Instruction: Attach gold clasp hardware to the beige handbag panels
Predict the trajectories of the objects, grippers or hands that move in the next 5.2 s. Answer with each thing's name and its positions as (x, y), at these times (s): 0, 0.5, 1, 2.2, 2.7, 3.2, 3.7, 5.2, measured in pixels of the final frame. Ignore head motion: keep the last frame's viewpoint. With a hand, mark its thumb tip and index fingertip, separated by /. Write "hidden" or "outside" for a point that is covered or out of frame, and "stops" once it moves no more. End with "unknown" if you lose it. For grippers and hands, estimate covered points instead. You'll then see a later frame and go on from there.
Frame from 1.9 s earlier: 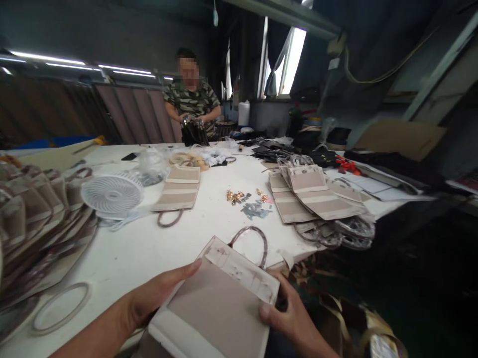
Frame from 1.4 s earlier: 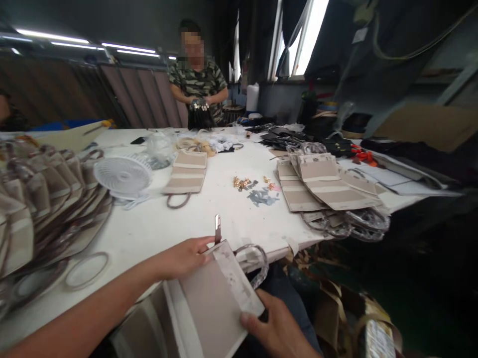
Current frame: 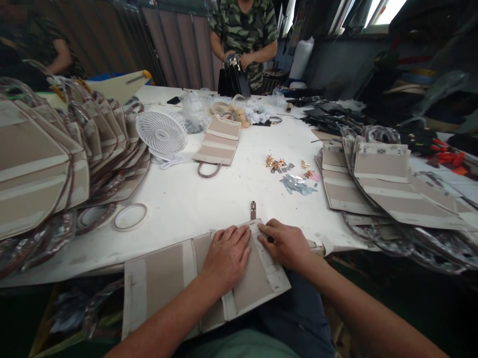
beige handbag panel with brown handles: (203, 281) (199, 274) (198, 265) (199, 283) (202, 284) (203, 284) (202, 286) (202, 281)
flat silver backing plate: hidden hidden hidden hidden (286, 191) (253, 227) (252, 226) (255, 231)
left hand: (248, 247)/(252, 230) (245, 246)/(251, 229) (242, 245)/(250, 229) (245, 249)/(250, 231) (246, 251)/(250, 231) (247, 251)/(249, 231) (247, 250)/(250, 231) (257, 255)/(254, 233)
right hand: (262, 237)/(257, 226) (259, 237)/(257, 227) (264, 231)/(261, 226) (290, 192)/(291, 193) (288, 194)/(286, 193) (260, 231)/(255, 233) (259, 228)/(255, 229) (271, 254)/(267, 249)

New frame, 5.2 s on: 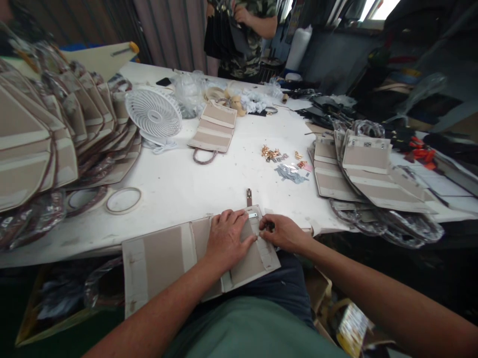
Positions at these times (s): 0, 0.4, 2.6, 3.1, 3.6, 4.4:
beige handbag panel with brown handles: (200, 259) (200, 258) hidden hidden (212, 233) (203, 259)
small metal clasp piece: hidden hidden hidden (278, 146) (277, 175) (258, 234)
right hand: (265, 234)/(261, 230) (266, 234)/(261, 231) (277, 154)/(280, 153) (279, 148)/(279, 149) (279, 176)/(275, 171) (261, 236)/(258, 232)

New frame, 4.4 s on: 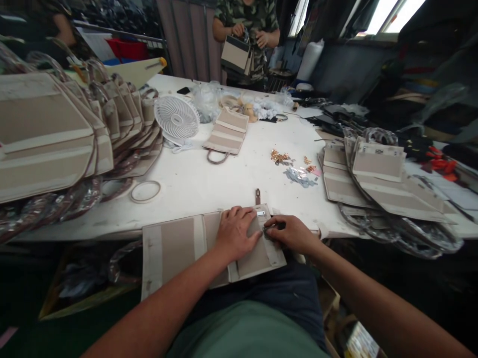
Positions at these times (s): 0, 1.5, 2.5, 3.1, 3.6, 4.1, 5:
right hand: (269, 232)/(265, 228) (272, 233)/(267, 230) (270, 231)/(274, 238) (269, 236)/(267, 237) (271, 236)/(271, 239) (272, 230)/(275, 239) (272, 232)/(275, 238)

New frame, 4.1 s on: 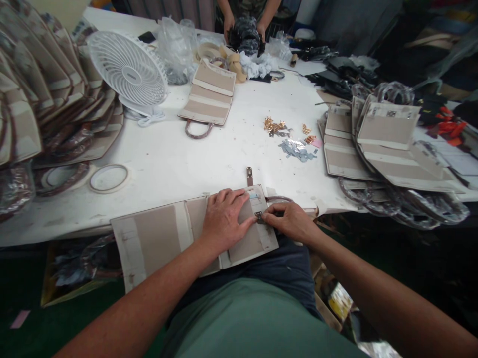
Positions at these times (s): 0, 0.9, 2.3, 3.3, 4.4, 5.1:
beige handbag panel with brown handles: (196, 236) (195, 235) (195, 236) (199, 240) (205, 243) (204, 245)
wooden-handled hand tool: hidden hidden (268, 185) (250, 192) (234, 183) (251, 186)
left hand: (253, 216)/(250, 196) (254, 217)/(250, 197) (254, 217)/(249, 196) (243, 195)/(238, 192) (247, 191)/(238, 193) (246, 189)/(237, 197)
right hand: (264, 215)/(267, 224) (265, 216)/(268, 222) (294, 154)/(289, 175) (266, 168)/(270, 189) (229, 167)/(246, 189) (258, 154)/(263, 180)

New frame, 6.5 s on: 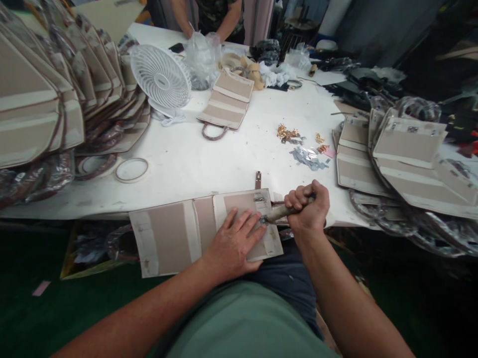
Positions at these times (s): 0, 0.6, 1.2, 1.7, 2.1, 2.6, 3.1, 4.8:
beige handbag panel with brown handles: (205, 233) (204, 235) (204, 235) (204, 236) (174, 262) hidden hidden hidden
flat silver backing plate: (259, 199) (259, 199) (259, 199) (259, 199) (254, 191) hidden hidden hidden
wooden-handled hand tool: (282, 211) (258, 212) (259, 217) (276, 224) (323, 237) hidden hidden hidden
left hand: (264, 261)/(266, 228) (259, 264)/(264, 229) (259, 266)/(263, 230) (256, 265)/(264, 229) (243, 254)/(257, 228) unknown
right hand: (314, 181)/(311, 196) (250, 189)/(262, 215) (263, 190)/(272, 216) (284, 198)/(283, 221) (326, 283)/(331, 309) unknown

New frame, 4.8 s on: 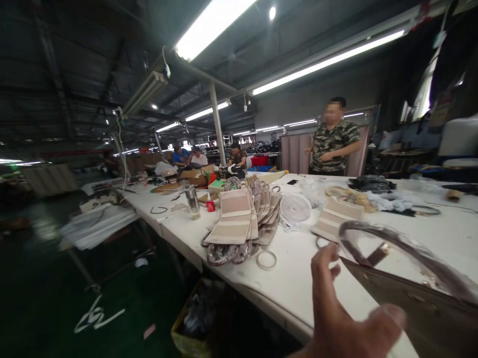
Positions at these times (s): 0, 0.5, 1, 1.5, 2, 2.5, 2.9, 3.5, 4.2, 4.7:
wooden-handled hand tool: hidden hidden hidden outside outside (409, 340) (386, 323) (406, 347) (425, 351) hidden

